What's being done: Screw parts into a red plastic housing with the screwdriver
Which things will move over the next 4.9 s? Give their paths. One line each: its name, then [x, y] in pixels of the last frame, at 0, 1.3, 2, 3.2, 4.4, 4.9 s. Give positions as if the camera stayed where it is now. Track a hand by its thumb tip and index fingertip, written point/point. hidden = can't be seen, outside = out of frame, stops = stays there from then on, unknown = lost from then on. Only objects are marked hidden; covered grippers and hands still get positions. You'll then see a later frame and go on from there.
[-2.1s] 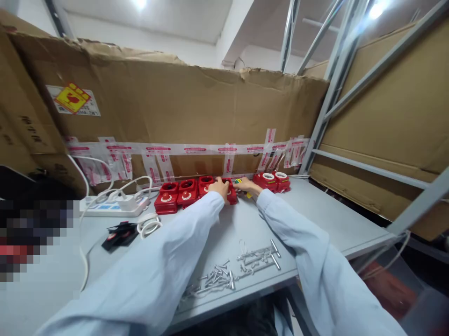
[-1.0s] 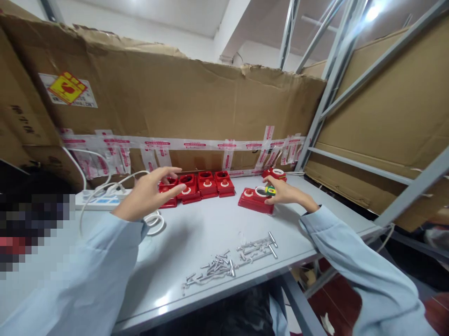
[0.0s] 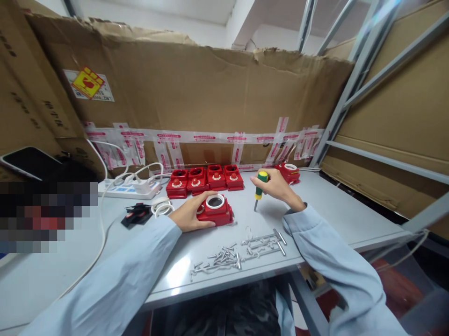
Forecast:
red plastic housing with white ring: [215, 210] [213, 200] [208, 199] [207, 202] [214, 213] [217, 215]
green and yellow screwdriver: [260, 188] [241, 193] [238, 197] [267, 223] [248, 169] [245, 192]
left hand: [214, 223]/[217, 194] [217, 214]/[215, 183] [212, 210]/[210, 181] [211, 214]/[208, 186] [217, 218]/[218, 195] [221, 221]/[222, 196]
right hand: [251, 180]/[258, 184] [233, 203]/[247, 207] [236, 208]/[237, 210] [276, 233]/[272, 232] [257, 165]/[259, 164] [241, 177]/[247, 183]

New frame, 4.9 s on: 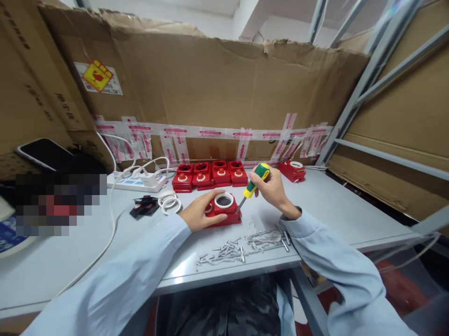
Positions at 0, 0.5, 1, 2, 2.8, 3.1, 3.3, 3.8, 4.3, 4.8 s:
green and yellow screwdriver: [250, 188] [239, 185] [237, 190] [242, 188] [239, 187] [242, 188] [247, 190] [244, 191] [242, 185] [245, 179]
right hand: [247, 172]/[253, 179] [231, 174]/[241, 173] [228, 176]/[242, 175] [237, 182]/[239, 174] [241, 182]/[234, 176] [239, 183]/[229, 167] [234, 180]/[236, 169] [236, 189]/[237, 172] [238, 177]/[239, 171] [244, 170]/[242, 155]

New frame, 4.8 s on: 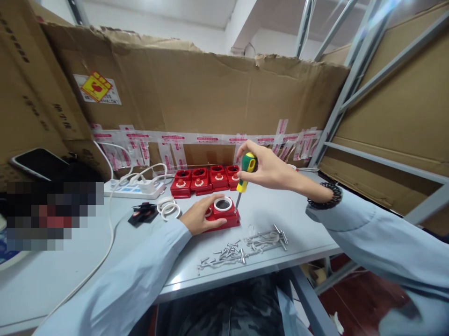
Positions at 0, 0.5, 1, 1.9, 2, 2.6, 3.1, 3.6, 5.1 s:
green and yellow screwdriver: [243, 182] [240, 193] [247, 175] [239, 180] [239, 179] [233, 181] stops
left hand: [225, 220]/[226, 197] [228, 233]/[226, 235] [222, 222]/[223, 198] stops
right hand: [242, 174]/[240, 160] [237, 185]/[238, 172] [246, 166]/[246, 159] [236, 169]/[240, 165] [235, 169]/[241, 166] [231, 176]/[227, 170] [237, 175]/[230, 170] [234, 174]/[227, 170] [232, 175]/[228, 172]

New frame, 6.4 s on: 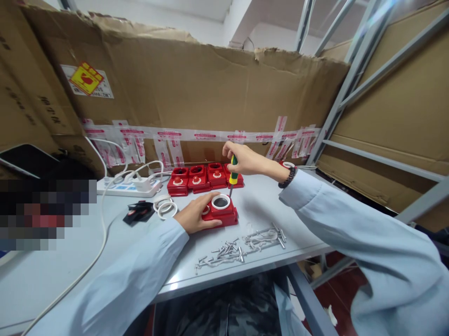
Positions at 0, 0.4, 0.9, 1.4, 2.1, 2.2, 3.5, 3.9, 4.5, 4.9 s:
green and yellow screwdriver: [233, 176] [233, 174] [231, 174] [241, 169] [243, 180] [241, 175] [206, 182] [206, 183] [206, 182] [202, 181]
left hand: [221, 222]/[222, 194] [221, 222]/[222, 194] [221, 222]/[222, 194] [222, 219]/[222, 188] [224, 236]/[225, 229] [219, 224]/[221, 215] [218, 225]/[215, 206] stops
right hand: [230, 167]/[226, 157] [232, 172]/[227, 156] [228, 167]/[228, 158] [240, 160]/[239, 148] [241, 169]/[242, 160] [239, 165]/[241, 158] [194, 165]/[207, 168] [203, 181]/[197, 171] [196, 170]/[196, 161] [198, 172]/[198, 167]

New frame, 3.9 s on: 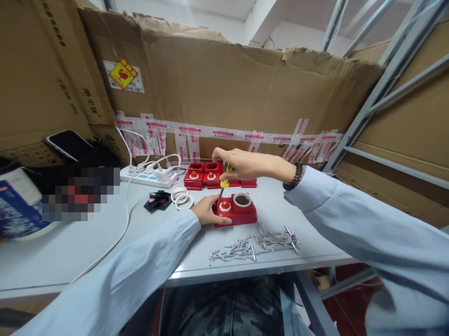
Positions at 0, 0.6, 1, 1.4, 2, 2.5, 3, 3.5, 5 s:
green and yellow screwdriver: [225, 180] [224, 179] [221, 178] [222, 179] [223, 178] [223, 179] [224, 176] [223, 178] [221, 172]
left hand: [232, 222]/[229, 204] [231, 222]/[228, 204] [231, 222]/[229, 203] [231, 223]/[228, 204] [231, 223]/[228, 205] [231, 222]/[227, 204] [230, 222]/[226, 204] [231, 223]/[227, 205] [221, 194]/[218, 196]
right hand: [222, 178]/[218, 168] [216, 167]/[216, 158] [218, 169]/[218, 164] [219, 172]/[215, 165] [221, 173]/[219, 162] [220, 172]/[214, 164] [222, 169]/[217, 162] [219, 171]/[215, 162] [217, 163]/[215, 150]

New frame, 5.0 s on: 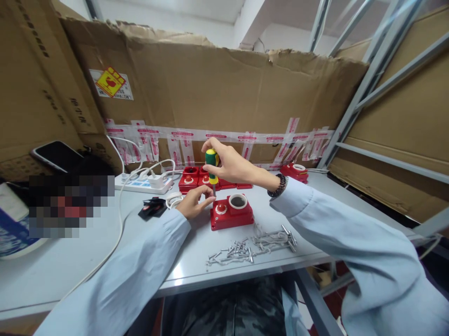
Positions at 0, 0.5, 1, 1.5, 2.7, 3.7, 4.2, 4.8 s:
green and yellow screwdriver: [213, 175] [241, 157] [218, 184] [218, 188] [216, 195] stops
left hand: [216, 197]/[213, 199] [239, 245]/[238, 246] [218, 227]/[220, 197] [221, 227]/[221, 204] [221, 226]/[223, 203] [222, 221]/[221, 205] stops
right hand: [208, 166]/[206, 154] [232, 138]/[236, 129] [208, 171]/[212, 162] [211, 177]/[214, 168] [201, 182]/[217, 177] [207, 188]/[210, 179] [214, 185]/[208, 185] [206, 184]/[201, 177]

